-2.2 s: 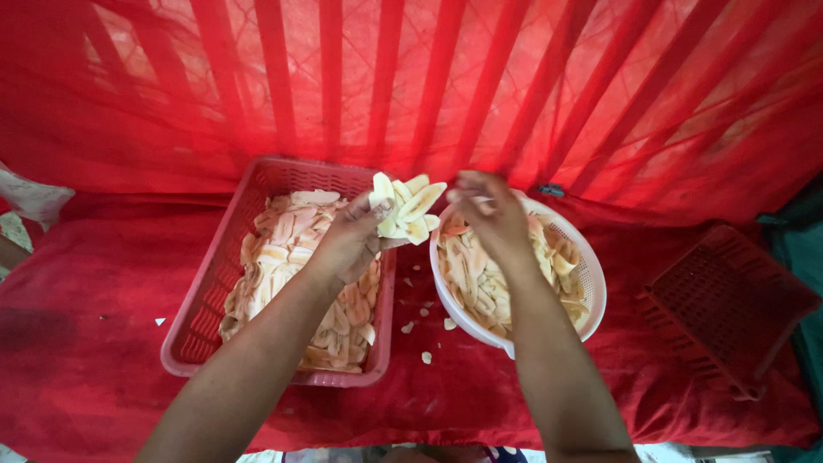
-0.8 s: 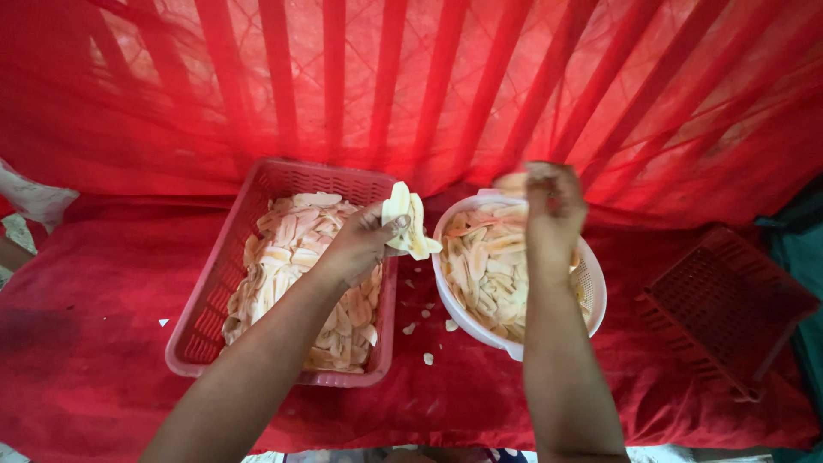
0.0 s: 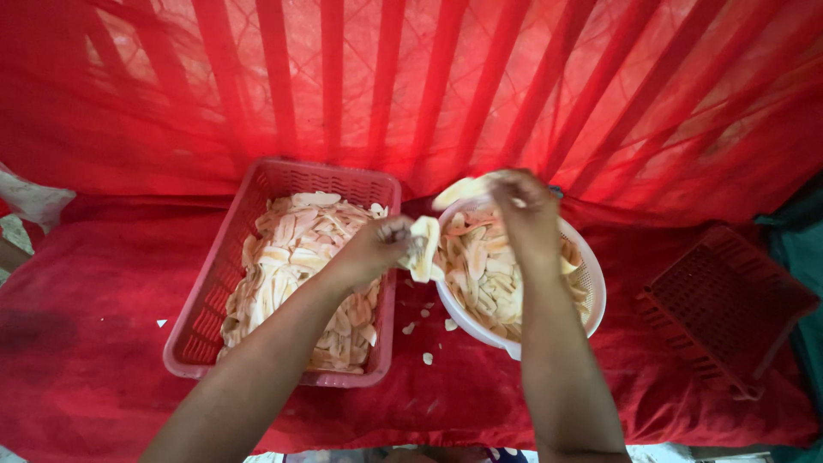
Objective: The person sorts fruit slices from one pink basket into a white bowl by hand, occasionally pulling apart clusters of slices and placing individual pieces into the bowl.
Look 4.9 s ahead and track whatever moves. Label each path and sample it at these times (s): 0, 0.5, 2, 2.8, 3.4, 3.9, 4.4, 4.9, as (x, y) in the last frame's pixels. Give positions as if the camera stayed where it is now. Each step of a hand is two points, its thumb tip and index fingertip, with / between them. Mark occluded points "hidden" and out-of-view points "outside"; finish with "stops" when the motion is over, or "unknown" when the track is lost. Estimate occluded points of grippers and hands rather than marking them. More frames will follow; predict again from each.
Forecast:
bunch of banana slices: (422, 248) (431, 226) (415, 227) (417, 241) (421, 241) (422, 241) (427, 239) (409, 232)
left hand: (419, 242)/(424, 239) (421, 237)/(425, 215) (405, 230)/(411, 216) (420, 239)/(414, 231) (418, 241)/(418, 231) (420, 237)/(418, 228) (419, 240)/(418, 232) (405, 217)/(403, 218)
right hand: (492, 185)/(492, 180) (461, 198)/(458, 194) (492, 191)/(490, 181) (433, 225)/(435, 221) (427, 240)/(431, 230) (442, 228)/(437, 219) (429, 237)/(427, 230) (479, 203)/(475, 193)

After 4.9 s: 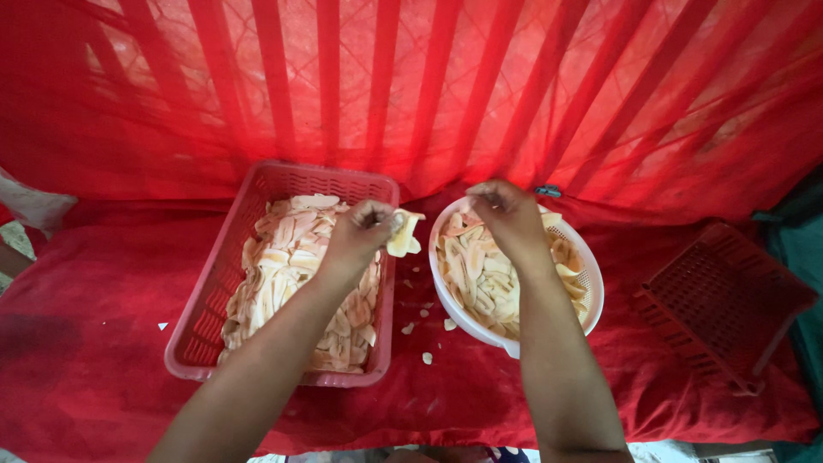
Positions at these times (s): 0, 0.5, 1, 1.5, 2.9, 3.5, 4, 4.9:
bunch of banana slices: (404, 233) (413, 248) (418, 236) (426, 214) hidden hidden hidden hidden
bunch of banana slices: hidden hidden hidden hidden (347, 169) (376, 201) (369, 197) (405, 228)
left hand: (400, 218)/(398, 218) (410, 235)/(414, 234) (408, 234)/(416, 227) (403, 224)/(405, 198) (342, 168)/(351, 157) (369, 197)/(378, 182) (366, 192)/(377, 180) (402, 224)/(412, 207)
right hand: (474, 202)/(469, 193) (431, 225)/(425, 199) (479, 189)/(473, 177) (449, 214)/(443, 198) (464, 201)/(465, 194) (413, 222)/(411, 203) (472, 203)/(464, 189) (506, 174)/(502, 185)

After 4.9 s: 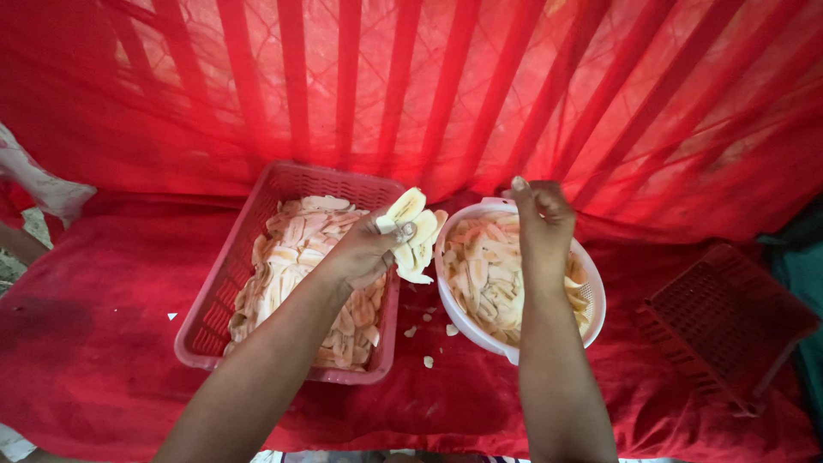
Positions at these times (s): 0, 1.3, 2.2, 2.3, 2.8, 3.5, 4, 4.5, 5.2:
bunch of banana slices: (414, 233) (414, 227) (396, 211) (394, 209) (394, 208) (412, 226) (415, 239) (442, 284) (441, 280)
long banana slice: hidden hidden hidden hidden hidden (458, 196) (551, 195) (477, 219) hidden
left hand: (411, 228)/(422, 212) (407, 219)/(419, 207) (387, 204)/(399, 195) (387, 202)/(397, 194) (385, 204)/(393, 200) (411, 226)/(418, 207) (414, 230)/(422, 210) (445, 280)/(464, 258) (446, 276)/(462, 247)
right hand: (517, 184)/(512, 194) (442, 213)/(442, 209) (446, 233)/(451, 212) (423, 239)/(416, 223) (506, 200)/(514, 183) (478, 197)/(475, 192) (578, 179)/(573, 178) (491, 190)/(484, 190) (496, 215)/(487, 200)

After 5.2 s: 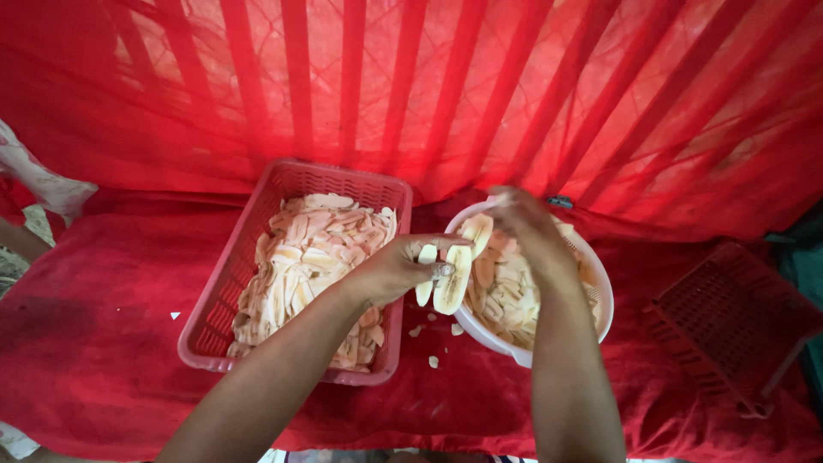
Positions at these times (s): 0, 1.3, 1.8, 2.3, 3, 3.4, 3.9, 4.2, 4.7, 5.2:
bunch of banana slices: (446, 275) (405, 239) (428, 235) (424, 249) hidden hidden hidden hidden hidden hidden
left hand: (451, 272)/(468, 242) (392, 207)/(420, 205) (419, 233)/(419, 200) (422, 255)/(417, 198) (413, 225)/(415, 195) (329, 232)/(329, 219) (340, 220)/(339, 213) (341, 210)/(341, 204) (397, 223)/(409, 213) (387, 224)/(402, 213)
right hand: (501, 210)/(493, 194) (425, 276)/(417, 251) (451, 237)/(445, 226) (514, 215)/(501, 221) (566, 212)/(569, 202) (484, 155)/(484, 146) (501, 157)/(499, 151) (498, 161)/(498, 154) (421, 205)/(419, 184) (491, 174)/(486, 164)

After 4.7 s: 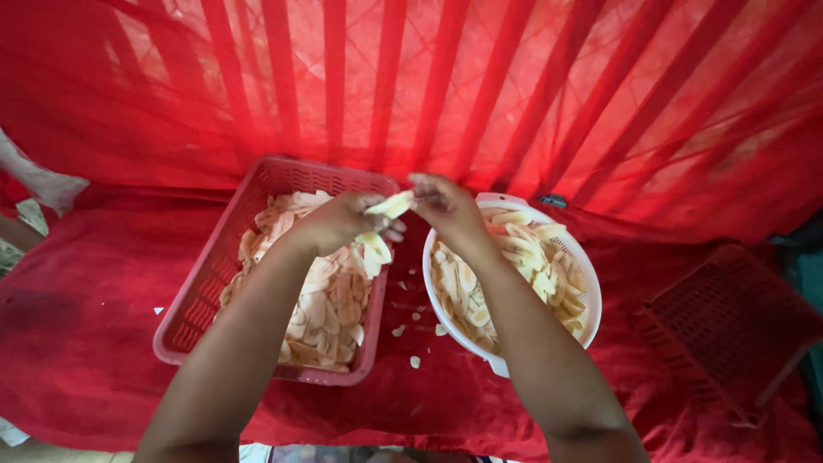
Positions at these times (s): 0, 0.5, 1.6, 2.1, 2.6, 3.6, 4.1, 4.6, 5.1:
bunch of banana slices: (381, 229) (375, 227) (372, 183) (375, 175) (413, 212) hidden hidden hidden hidden
bunch of banana slices: hidden hidden hidden hidden hidden hidden (331, 184) (416, 201) (428, 210)
left hand: (388, 219)/(401, 210) (379, 221)/(394, 210) (369, 181)/(380, 154) (376, 184)/(385, 155) (411, 220)/(412, 156) (311, 195)/(314, 190) (326, 169)/(337, 168) (407, 179)/(415, 165) (422, 219)/(421, 165)
right hand: (414, 203)/(412, 182) (484, 173)/(479, 164) (535, 170)/(524, 164) (441, 201)/(436, 189) (425, 203)/(422, 185) (508, 164)/(499, 167) (429, 193)/(430, 185) (493, 169)/(488, 176) (441, 205)/(439, 189)

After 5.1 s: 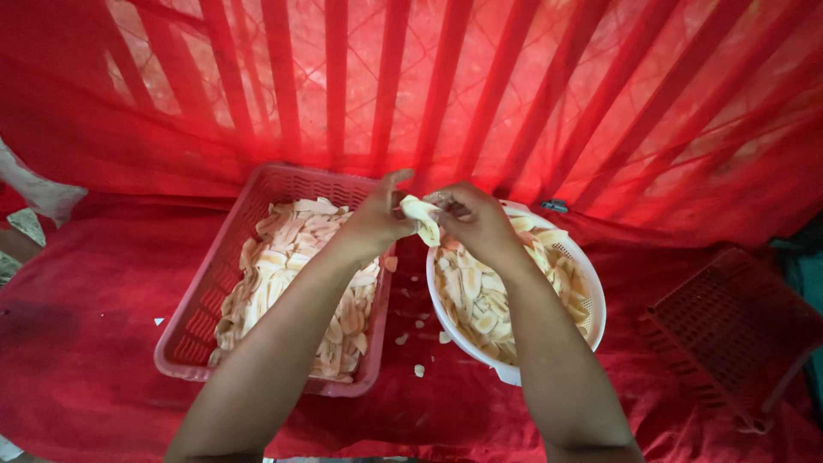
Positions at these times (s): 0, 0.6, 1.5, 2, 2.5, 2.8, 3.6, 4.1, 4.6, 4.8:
bunch of banana slices: hidden hidden hidden (404, 200) (425, 216) (433, 224) (427, 201) (423, 206) (430, 218) (438, 218)
left hand: (416, 227)/(413, 174) (441, 232)/(418, 137) (332, 203)/(317, 201) (391, 197)/(401, 188) (420, 222)/(428, 213) (424, 226)/(425, 213) (413, 205)/(423, 193) (412, 208)/(424, 201) (418, 212)/(429, 202) (427, 216)/(433, 202)
right hand: (435, 213)/(432, 197) (439, 207)/(436, 195) (473, 186)/(464, 190) (419, 218)/(416, 186) (459, 220)/(466, 217) (441, 219)/(437, 214) (437, 204)/(437, 199) (439, 204)/(438, 199) (545, 172)/(554, 175) (464, 201)/(470, 192)

